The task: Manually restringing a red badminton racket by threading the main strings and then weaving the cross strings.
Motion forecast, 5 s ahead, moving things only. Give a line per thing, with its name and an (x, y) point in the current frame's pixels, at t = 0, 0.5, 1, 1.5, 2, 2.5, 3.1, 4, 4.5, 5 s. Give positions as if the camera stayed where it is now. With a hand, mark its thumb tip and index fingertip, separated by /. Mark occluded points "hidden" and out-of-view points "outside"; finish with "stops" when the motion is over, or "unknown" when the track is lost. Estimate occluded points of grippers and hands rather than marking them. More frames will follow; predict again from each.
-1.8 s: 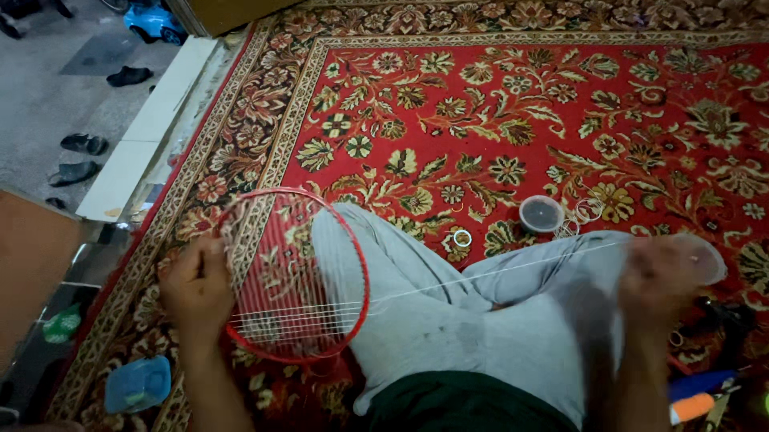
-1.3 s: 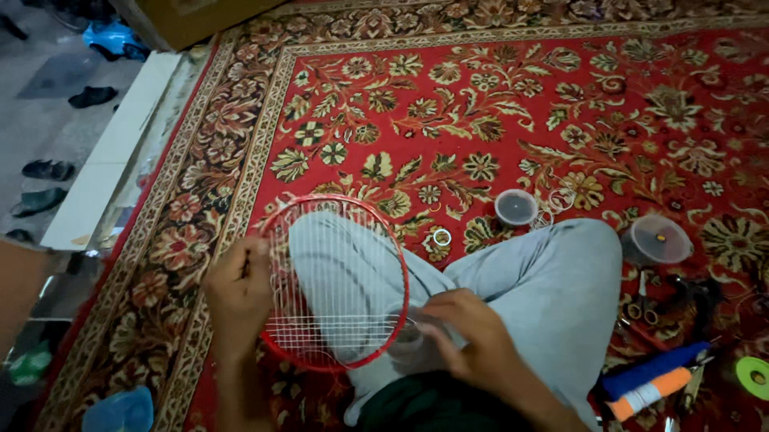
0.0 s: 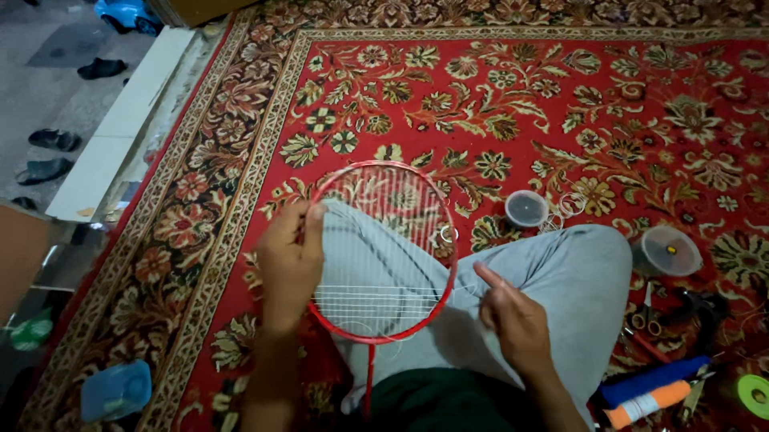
red badminton racket: (381, 254) (399, 257) (440, 251) (461, 240) (372, 231) (369, 204) (402, 219) (375, 206) (359, 208) (369, 209)
white racket string: (466, 289) (495, 288) (505, 273) (523, 270) (504, 272) (432, 323) (435, 309) (436, 294) (437, 290) (490, 293)
left hand: (316, 211)/(321, 215) (341, 214)/(343, 221) (381, 258)/(386, 248) (426, 272)/(448, 292) (374, 290)/(370, 297) (368, 263)/(385, 267) (415, 300)/(413, 296) (401, 281)/(405, 266) (389, 288)/(397, 294) (384, 286)/(390, 300)
right hand: (495, 295)/(476, 273) (517, 282)/(542, 315) (518, 262)/(540, 282) (530, 252)/(553, 275) (553, 273)/(540, 277) (444, 316)/(430, 300) (438, 311)/(428, 296) (445, 294)/(441, 279) (505, 260)/(505, 251) (537, 263)/(550, 269)

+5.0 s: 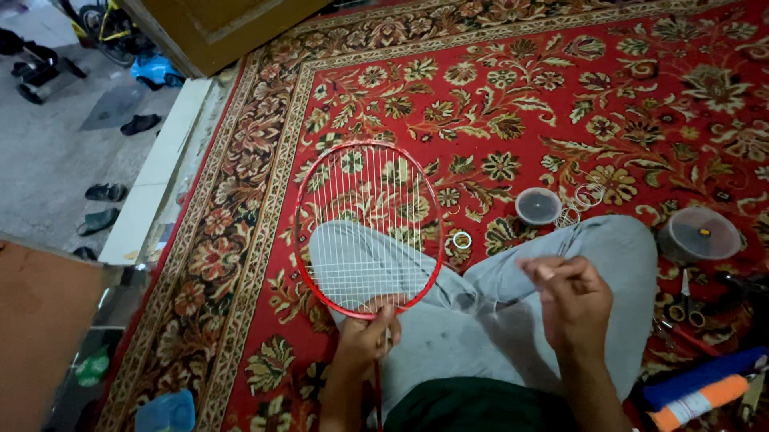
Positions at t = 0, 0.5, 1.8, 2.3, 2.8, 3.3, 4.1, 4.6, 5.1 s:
red badminton racket: (369, 233) (417, 242) (435, 250) (443, 262) (447, 259) (437, 289) (446, 293) (455, 297) (458, 299)
white racket string: (493, 306) (496, 338) (512, 355) (505, 315) (532, 377) (511, 334) (520, 331) (535, 341) (533, 382)
left hand: (391, 306)/(399, 319) (422, 321)/(425, 324) (434, 332)/(436, 332) (445, 344)/(442, 341) (444, 341)/(447, 341) (433, 361)/(434, 353) (443, 361)/(432, 353) (448, 369)/(439, 369) (450, 364)/(445, 363)
right hand: (538, 271)/(551, 277) (501, 294)/(489, 297) (501, 312)/(502, 284) (497, 298)/(501, 276) (491, 295)/(483, 262) (498, 252)/(497, 211) (491, 240)/(487, 198) (492, 243)/(481, 201) (479, 239)/(469, 200)

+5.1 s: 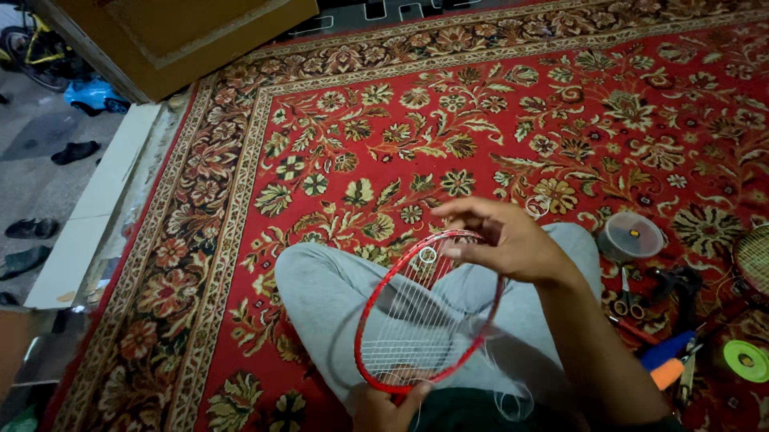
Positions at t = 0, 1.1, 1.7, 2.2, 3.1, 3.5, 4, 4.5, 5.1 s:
red badminton racket: (429, 312) (433, 314) (441, 312) (431, 297) (432, 297) (432, 298) (432, 299) (391, 326) (288, 310)
white racket string: (505, 384) (491, 366) (494, 377) (396, 338) (401, 349) (401, 349) (393, 353) (403, 352) (414, 351)
left hand: (425, 378)/(419, 378) (378, 339)/(372, 280) (393, 326)/(394, 299) (380, 343)/(382, 322) (386, 352)/(390, 324) (386, 356)/(388, 326) (386, 364)/(379, 323) (335, 313)/(357, 275) (208, 293)/(231, 312)
right hand: (446, 253)/(434, 216) (430, 258)/(414, 236) (425, 253)/(421, 241) (410, 328)/(402, 313) (388, 326)/(398, 328) (381, 332)/(397, 335) (380, 332)/(396, 338) (389, 419)/(361, 409) (505, 281)/(501, 273)

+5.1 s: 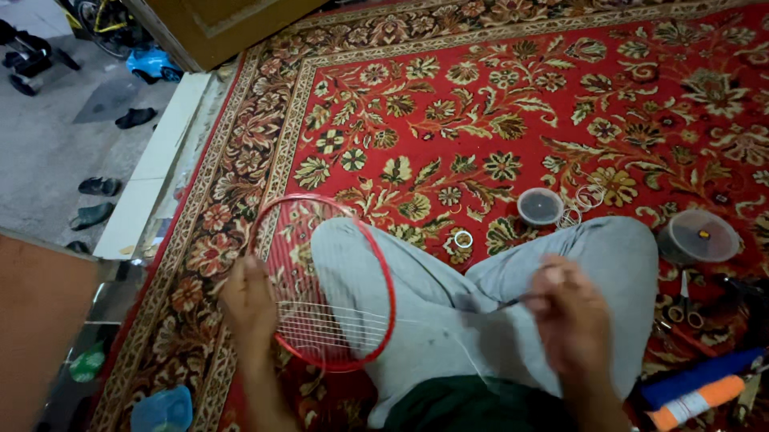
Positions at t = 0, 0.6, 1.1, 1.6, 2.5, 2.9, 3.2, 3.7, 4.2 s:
red badminton racket: (322, 283) (370, 292) (390, 299) (412, 303) (443, 326) (456, 331) (466, 332) (475, 342) (478, 344)
white racket string: (445, 336) (448, 374) (448, 342) (482, 382) (498, 329) (508, 336) (519, 338) (526, 342) (519, 337)
left hand: (248, 260)/(268, 280) (296, 259)/(307, 287) (310, 267)/(325, 284) (335, 275)/(350, 277) (387, 304)/(390, 274) (408, 308)/(411, 281) (418, 307)/(420, 282) (429, 314)/(435, 292) (428, 315)/(434, 291)
right hand: (550, 274)/(545, 265) (457, 339)/(456, 340) (463, 355)/(465, 309) (467, 337)/(465, 313) (484, 290)/(483, 247) (494, 285)/(489, 247) (498, 284)/(492, 245) (498, 285)/(489, 252) (488, 287)/(477, 257)

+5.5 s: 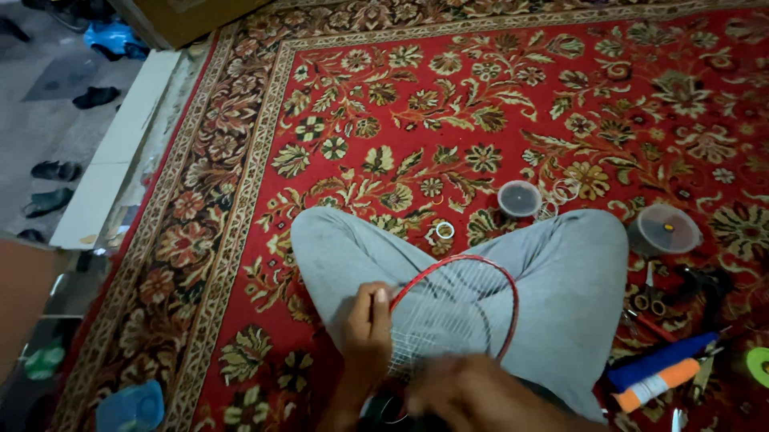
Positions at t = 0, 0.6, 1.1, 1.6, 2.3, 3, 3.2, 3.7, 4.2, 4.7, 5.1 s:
red badminton racket: (451, 324) (449, 328) (450, 329) (395, 336) (327, 305) (351, 289) (376, 278) (397, 276) (402, 277) (424, 288) (444, 303)
white racket string: hidden (402, 357) (399, 359) (413, 337) (428, 315) (455, 316) (464, 297) (509, 298) (481, 324) (483, 379) (480, 332)
left hand: (378, 291)/(392, 293) (369, 312)/(390, 331) (365, 318)/(390, 340) (388, 260)/(397, 262) (256, 282)/(269, 305) (285, 254)/(292, 269) (307, 239)/(310, 267) (328, 234)/(331, 263) (333, 233)/(335, 262) (354, 249)/(363, 263) (377, 277)/(382, 261)
right hand: (415, 368)/(414, 371) (402, 342)/(410, 343) (394, 346)/(395, 334) (422, 402)/(402, 402) (493, 297)/(509, 301) (582, 264)/(574, 253) (510, 303)/(501, 296) (519, 341)/(520, 340) (481, 322)/(475, 323) (488, 330)/(486, 312) (491, 322)/(489, 290)

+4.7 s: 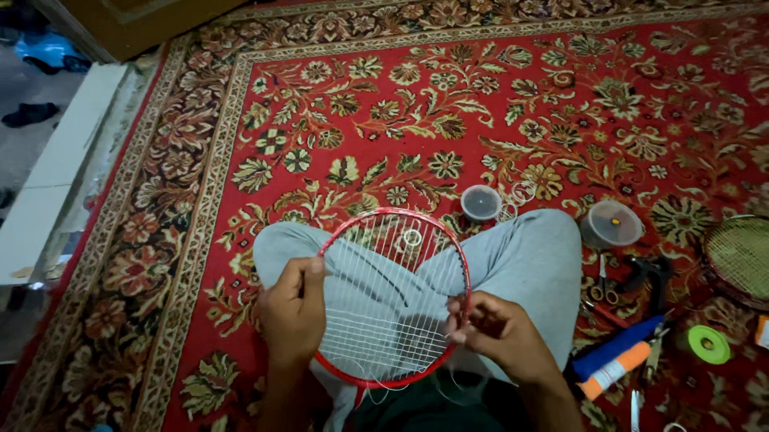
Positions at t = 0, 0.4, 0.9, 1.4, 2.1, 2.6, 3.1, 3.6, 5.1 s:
red badminton racket: (389, 298) (409, 311) (424, 310) (422, 332) (435, 334) (439, 338) (437, 337) stops
white racket string: (452, 384) (446, 337) (483, 328) (509, 340) (511, 346) (512, 348) (491, 355) (497, 351) (385, 352)
left hand: (315, 264)/(326, 277) (339, 291)/(344, 274) (365, 290)/(369, 261) (369, 305)/(372, 281) (390, 311)/(393, 287) (395, 314)/(398, 290) (396, 313)/(399, 293) (425, 293)/(431, 278) (357, 320)/(379, 330)
right hand: (454, 334)/(451, 316) (457, 326)/(453, 295) (469, 297)/(466, 245) (475, 282)/(464, 237) (467, 278)/(459, 248) (462, 280)/(451, 250) (442, 276)/(433, 254) (432, 285)/(419, 265) (384, 342)/(393, 342)

